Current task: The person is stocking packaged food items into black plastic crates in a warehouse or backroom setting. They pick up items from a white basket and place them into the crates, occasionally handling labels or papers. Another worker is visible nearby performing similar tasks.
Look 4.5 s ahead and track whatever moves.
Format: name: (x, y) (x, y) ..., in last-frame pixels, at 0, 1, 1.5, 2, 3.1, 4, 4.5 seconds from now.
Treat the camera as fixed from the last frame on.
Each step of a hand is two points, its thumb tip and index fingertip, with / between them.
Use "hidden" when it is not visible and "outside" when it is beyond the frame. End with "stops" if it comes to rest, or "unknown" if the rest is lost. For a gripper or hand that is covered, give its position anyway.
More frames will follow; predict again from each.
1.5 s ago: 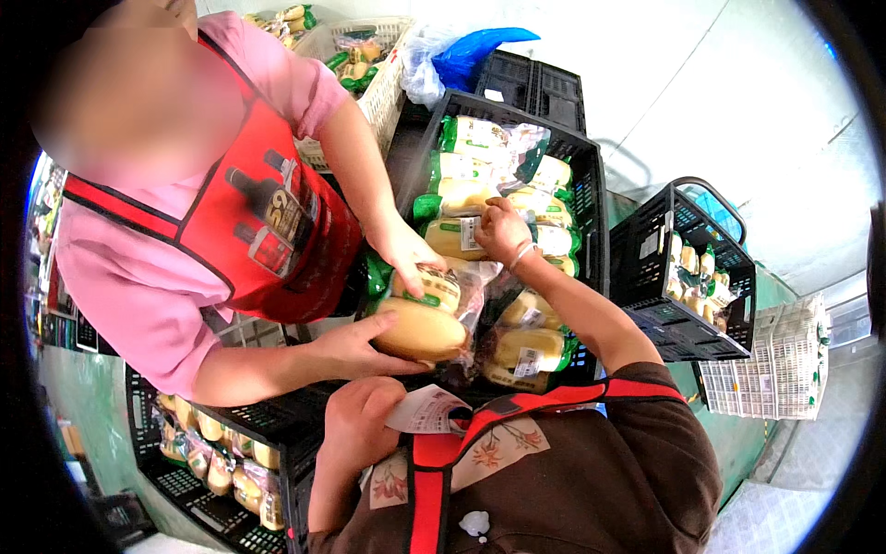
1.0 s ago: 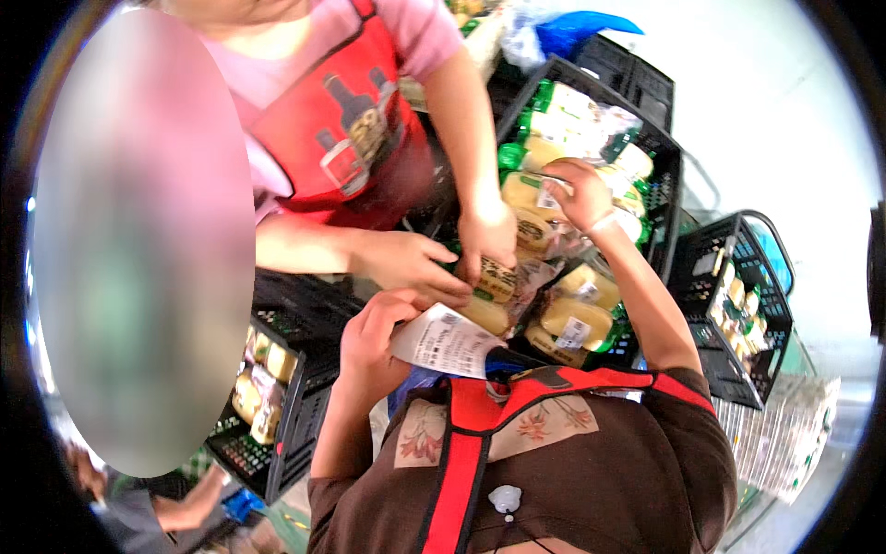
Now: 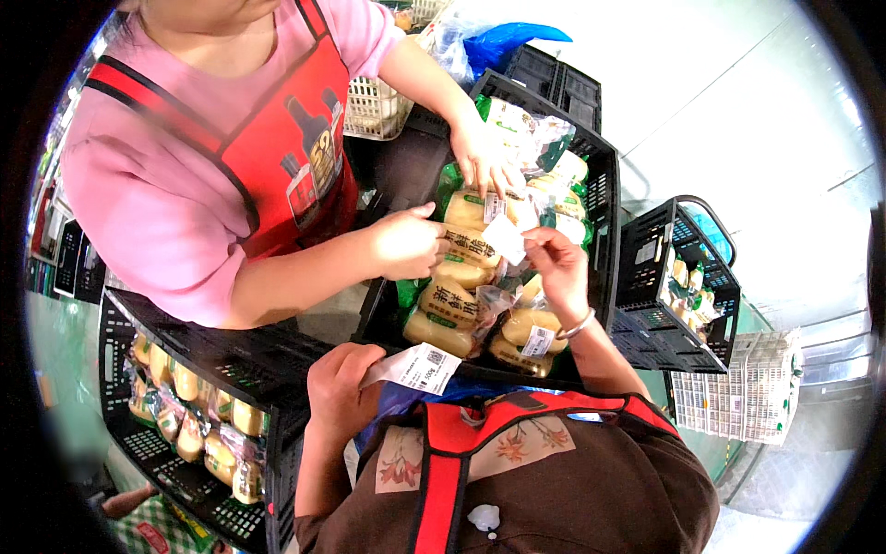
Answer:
white label backing strip: (413, 368) (389, 356) (423, 369) (403, 374) (395, 384) (396, 370) (521, 320)
white price sticker: (505, 238) (466, 250) stops
white price sticker: (426, 368) (401, 359) (433, 369) (499, 283) (455, 315) stops
left hand: (376, 374)/(378, 357) (363, 349)/(361, 337) (415, 364)/(413, 346) (381, 378)/(382, 365) (372, 387)/(374, 370) (379, 371)/(383, 360) (383, 367)/(394, 347)
right hand: (528, 243)/(524, 237) (473, 261)/(465, 239) (445, 356)/(440, 341) (527, 277)/(528, 278) (471, 339)/(463, 331) (414, 393)/(397, 343) (602, 290)/(599, 273)

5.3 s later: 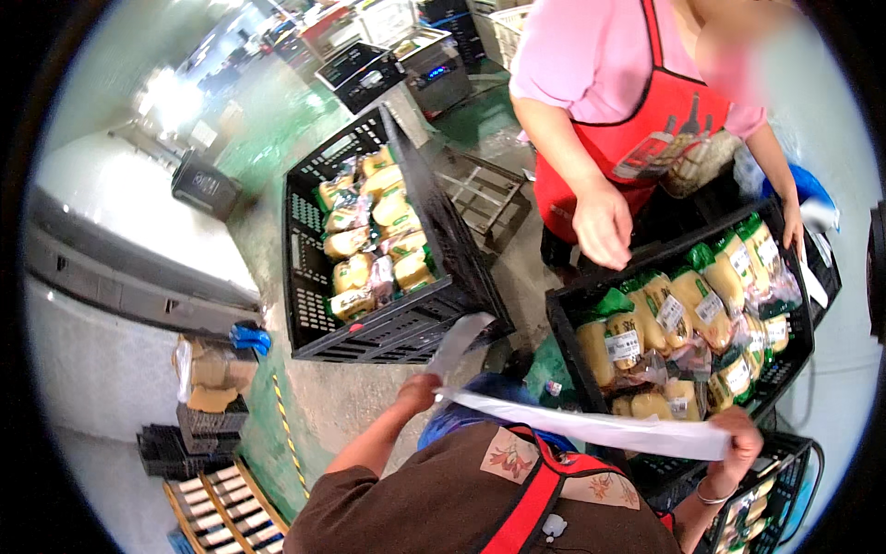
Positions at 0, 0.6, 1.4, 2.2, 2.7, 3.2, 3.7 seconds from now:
white label backing strip: (581, 427) (384, 423) (509, 384) hidden hidden hidden hidden
black crate of packaged potatoes: (685, 332) (676, 330) (693, 338) (687, 334) (668, 332) (644, 376) (628, 372)
left hand: (434, 390)/(438, 383) (360, 392)/(361, 394) (474, 388)/(485, 381) (457, 418)/(458, 415) (447, 368)/(449, 374) (748, 232)/(757, 200) (736, 196)/(728, 174)
right hand: (710, 440)/(712, 424) (588, 408)/(600, 422) (588, 395)/(612, 389) (555, 404)/(575, 425) (521, 428)/(546, 423) (506, 495)/(512, 490) (537, 532)/(537, 526)

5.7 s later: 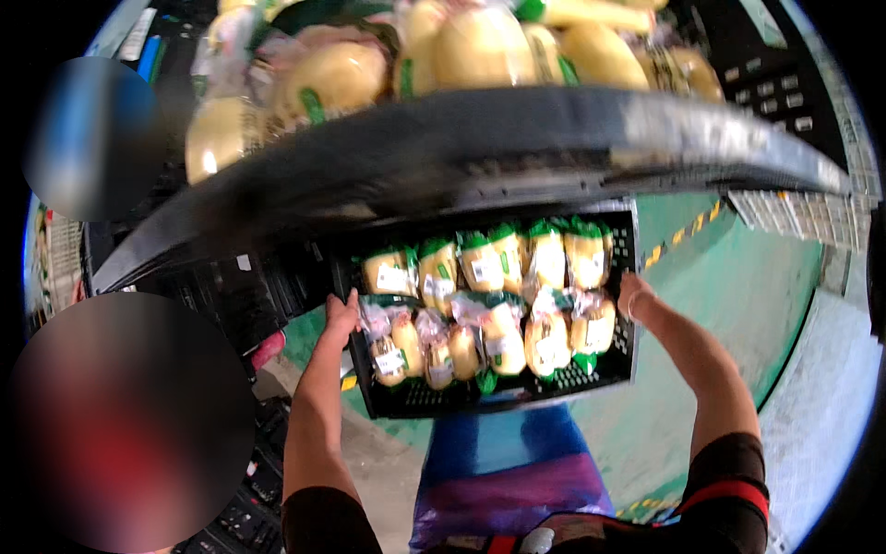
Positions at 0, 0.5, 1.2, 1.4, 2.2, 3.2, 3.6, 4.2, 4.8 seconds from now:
black crate of packaged potatoes: (487, 312) (466, 329) (466, 329) (466, 329) (466, 329) hidden hidden hidden hidden
black crate of packaged potatoes: (402, 135) (402, 135) (176, 349) (199, 377) (220, 436) (255, 420) (342, 406) (228, 450) (228, 450)
left hand: (355, 289)/(347, 299) (320, 486)/(315, 489) (316, 518)/(321, 519) (230, 539)/(226, 537) (120, 428)/(123, 428) (142, 411)/(148, 407) (150, 410)/(168, 411) (222, 441)/(232, 443) (183, 444)/(192, 442)
right hand: (631, 306)/(632, 302) (461, 405)/(443, 395) (259, 489)/(265, 468) (301, 517)/(308, 494) (384, 539)/(385, 530) (418, 521)/(433, 512) outside (243, 525)/(251, 524) (214, 493)/(231, 492)

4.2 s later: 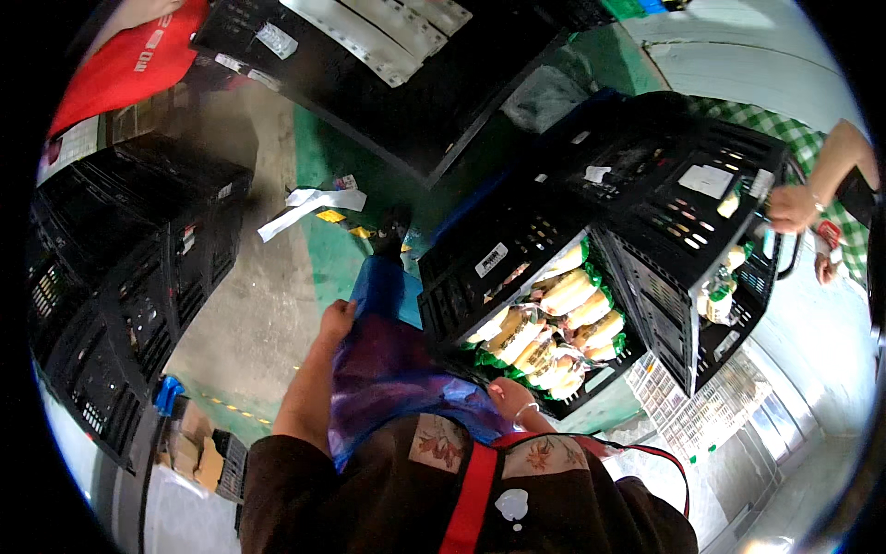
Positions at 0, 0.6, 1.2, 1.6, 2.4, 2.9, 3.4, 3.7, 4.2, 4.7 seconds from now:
black crate of packaged potatoes: (533, 316) (533, 316) (535, 313) (543, 319) (564, 295) stops
black folding crate: (627, 62) (627, 62) (627, 62) (627, 62) (627, 62) (627, 62) (627, 62) (627, 62) (147, 68) (239, 18)
left hand: (354, 301)/(348, 308) (371, 284)/(364, 286) (493, 241)/(455, 225) (501, 255)/(461, 241) (331, 376)/(322, 374) (219, 368)/(225, 365) (180, 350)/(206, 359) (117, 341)/(134, 334) (144, 190)/(123, 164) (197, 184)/(181, 151)
right hand: (490, 389)/(494, 387) (490, 352)/(497, 352) (586, 357)/(582, 356) (591, 359)/(584, 358) (595, 338)/(610, 335) (318, 365)/(318, 342) (212, 404)/(212, 378) (228, 264)/(237, 242) (291, 233)/(302, 215) (259, 243)/(270, 226)

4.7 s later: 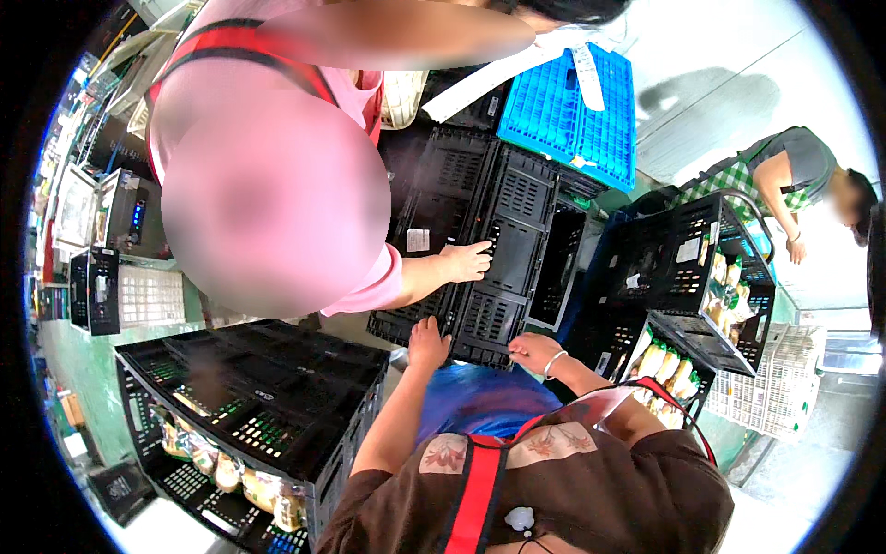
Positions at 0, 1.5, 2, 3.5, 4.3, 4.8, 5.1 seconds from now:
black folding crate: (468, 247) (466, 260) (461, 270) (491, 270) (482, 274) (485, 269) (480, 267)
left hand: (447, 337)/(430, 318) (432, 299)/(417, 284) (464, 310)/(451, 290) (478, 348)/(458, 355) (469, 380)/(454, 383) (490, 390)/(477, 381) (484, 395)/(469, 388)
right hand: (512, 357)/(513, 350) (529, 303)/(537, 299) (565, 167)/(565, 164) (560, 266)/(570, 263) (488, 249)/(487, 235) (506, 152)/(509, 138) (497, 143)/(504, 120)

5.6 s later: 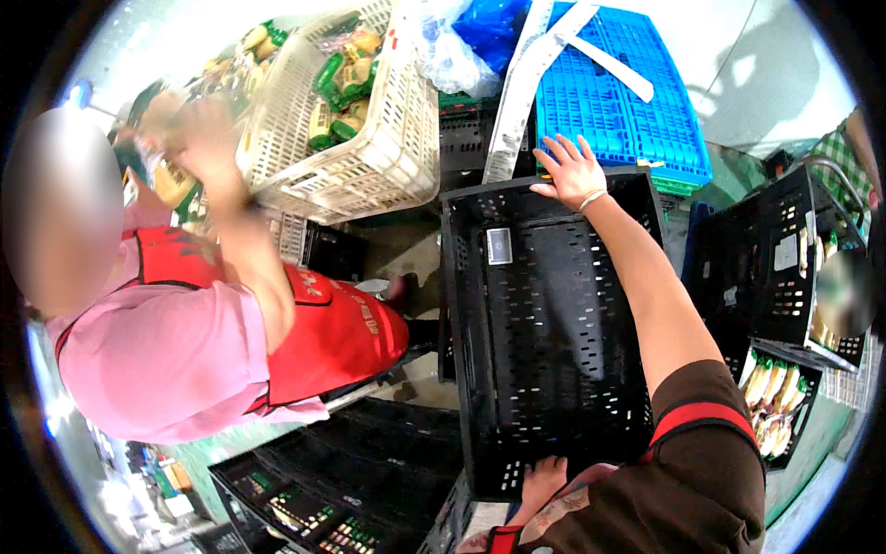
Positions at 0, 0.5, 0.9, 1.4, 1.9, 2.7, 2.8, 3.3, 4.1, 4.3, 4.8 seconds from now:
black folding crate: (554, 332) (566, 341) (573, 356) (600, 349) (556, 368) (560, 341) stops
left hand: (568, 470)/(559, 463) (552, 466)/(546, 459) (535, 463)/(527, 462) (516, 474)/(513, 469) (513, 506)/(502, 504) (517, 479)/(507, 474) (517, 466)/(507, 458) (541, 280)/(508, 263) (543, 478)/(533, 486) (548, 487)/(541, 488) outside
right hand: (533, 184)/(537, 149) (596, 297)/(590, 254) (642, 400)/(644, 381) (612, 448)/(609, 431) (600, 305)/(603, 297) (507, 125)/(500, 116) (491, 131)/(478, 118) (494, 93)/(495, 97) unknown

